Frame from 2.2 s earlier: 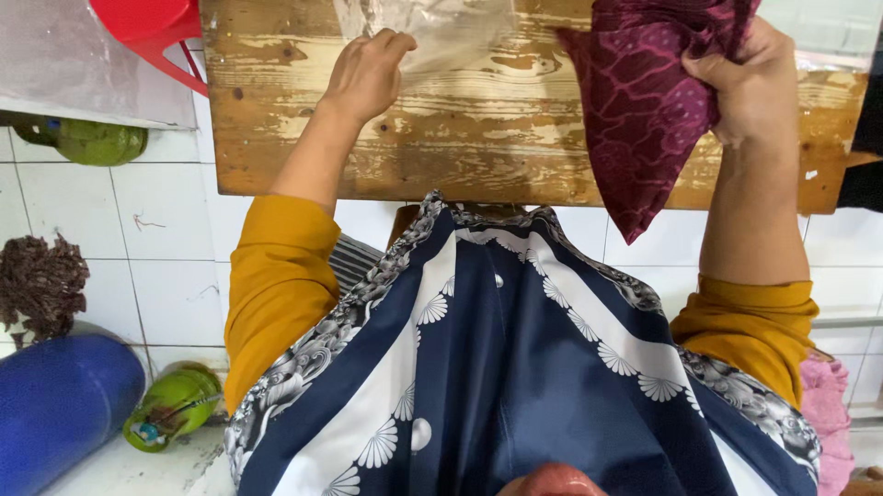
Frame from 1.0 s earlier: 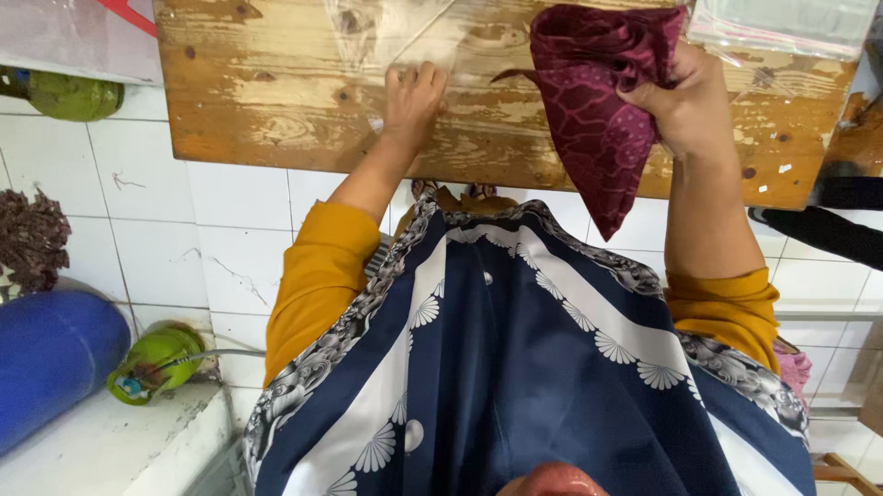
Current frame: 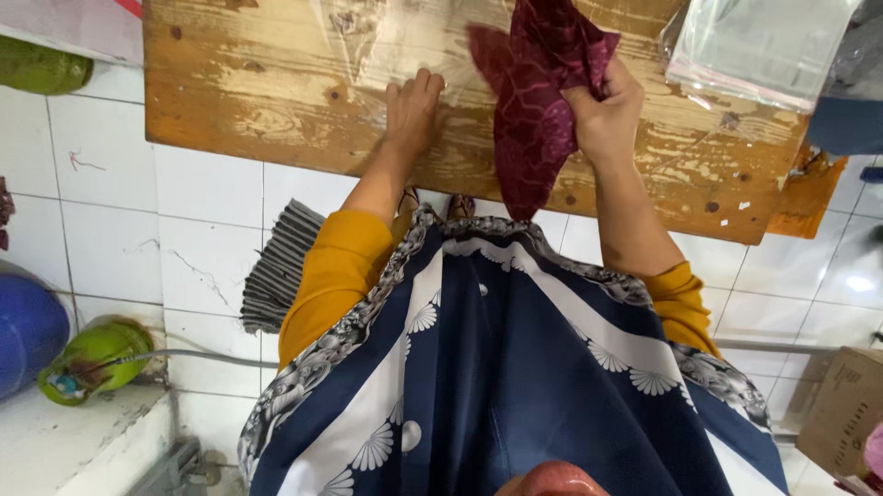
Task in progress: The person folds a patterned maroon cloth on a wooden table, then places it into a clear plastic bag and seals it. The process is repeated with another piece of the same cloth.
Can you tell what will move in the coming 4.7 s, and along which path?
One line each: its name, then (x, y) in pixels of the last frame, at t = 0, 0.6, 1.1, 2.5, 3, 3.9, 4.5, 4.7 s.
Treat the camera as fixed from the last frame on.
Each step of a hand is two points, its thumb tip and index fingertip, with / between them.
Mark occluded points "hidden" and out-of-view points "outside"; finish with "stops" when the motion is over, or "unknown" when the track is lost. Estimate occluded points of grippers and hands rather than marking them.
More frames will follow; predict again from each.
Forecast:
patterned maroon cloth: (541, 94) (486, 133) (492, 139) (497, 140) (472, 133) (497, 116) (468, 104) (481, 98)
clear plastic bag: (393, 41) (390, 35) (396, 19) (403, 11) (480, 24) (464, 37) (430, 55) (440, 62)
left hand: (445, 115)/(441, 86) (432, 107)/(438, 81) (412, 100)/(440, 57) (435, 71)/(447, 47) (408, 87)/(388, 61) (534, 132)/(538, 120) (390, 97)/(374, 83) (395, 97)/(380, 84)
right hand: (558, 89)/(556, 77) (467, 114)/(461, 94) (469, 111)/(465, 93) (470, 112)/(473, 102) (474, 77)/(479, 62) (480, 62)/(480, 17) (437, 73)/(426, 31) (442, 84)/(472, 20)

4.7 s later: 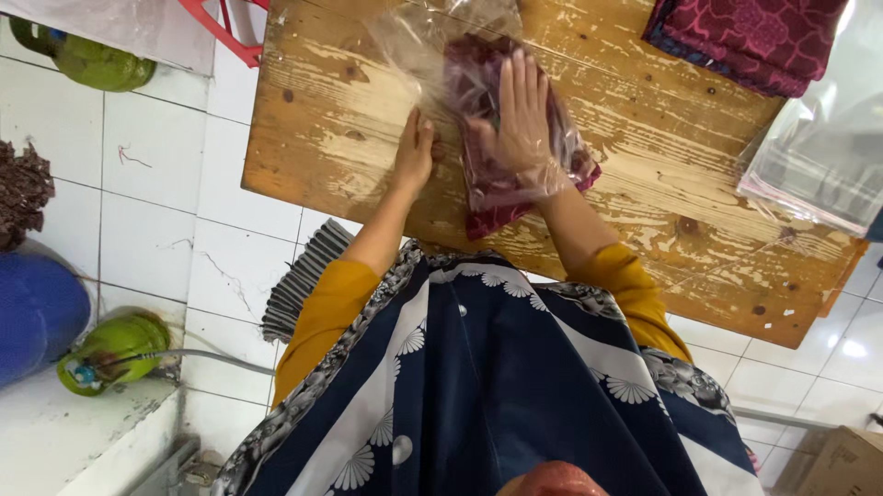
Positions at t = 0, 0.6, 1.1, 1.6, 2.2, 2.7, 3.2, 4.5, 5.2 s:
patterned maroon cloth: (510, 135) (504, 132) (506, 124) (503, 123) (515, 129) (490, 126) (492, 180) (520, 210) (476, 161)
clear plastic bag: (476, 96) (474, 106) (479, 104) (472, 104) (491, 108) (457, 91) (473, 142) (524, 227) (476, 161)
left hand: (428, 121)/(415, 107) (392, 130)/(382, 114) (420, 144)/(407, 133) (422, 102)/(400, 89) (442, 101)/(409, 100) (449, 178)/(439, 169) (425, 196)/(432, 185) (429, 269)/(420, 231) (519, 248)/(520, 235)
right hand: (475, 117)/(513, 64) (458, 132)/(437, 104) (480, 91)/(497, 54) (437, 150)/(426, 110) (485, 100)/(516, 63) (567, 121)/(594, 83) (568, 141)/(556, 153) (645, 203)/(625, 156) (571, 229)/(567, 216)

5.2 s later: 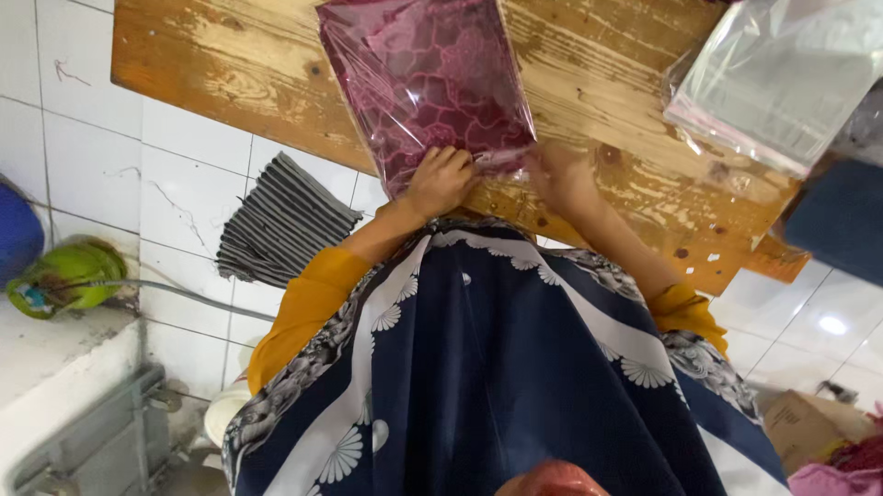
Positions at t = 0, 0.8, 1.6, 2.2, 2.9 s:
patterned maroon cloth: (430, 85) (420, 51) (432, 64) (434, 87) (426, 95)
clear plastic bag: (430, 85) (422, 55) (434, 68) (437, 91) (436, 101)
thin adhesive liner strip: (499, 161) (579, 197) (604, 191) (620, 187) (620, 187)
left hand: (477, 184)/(477, 170) (466, 149)/(482, 132) (421, 73)/(432, 57) outside outside
right hand: (531, 163)/(527, 150) (545, 128)/(554, 117) (411, 57)/(413, 19) (418, 68)/(412, 25) (397, 84)/(400, 27)

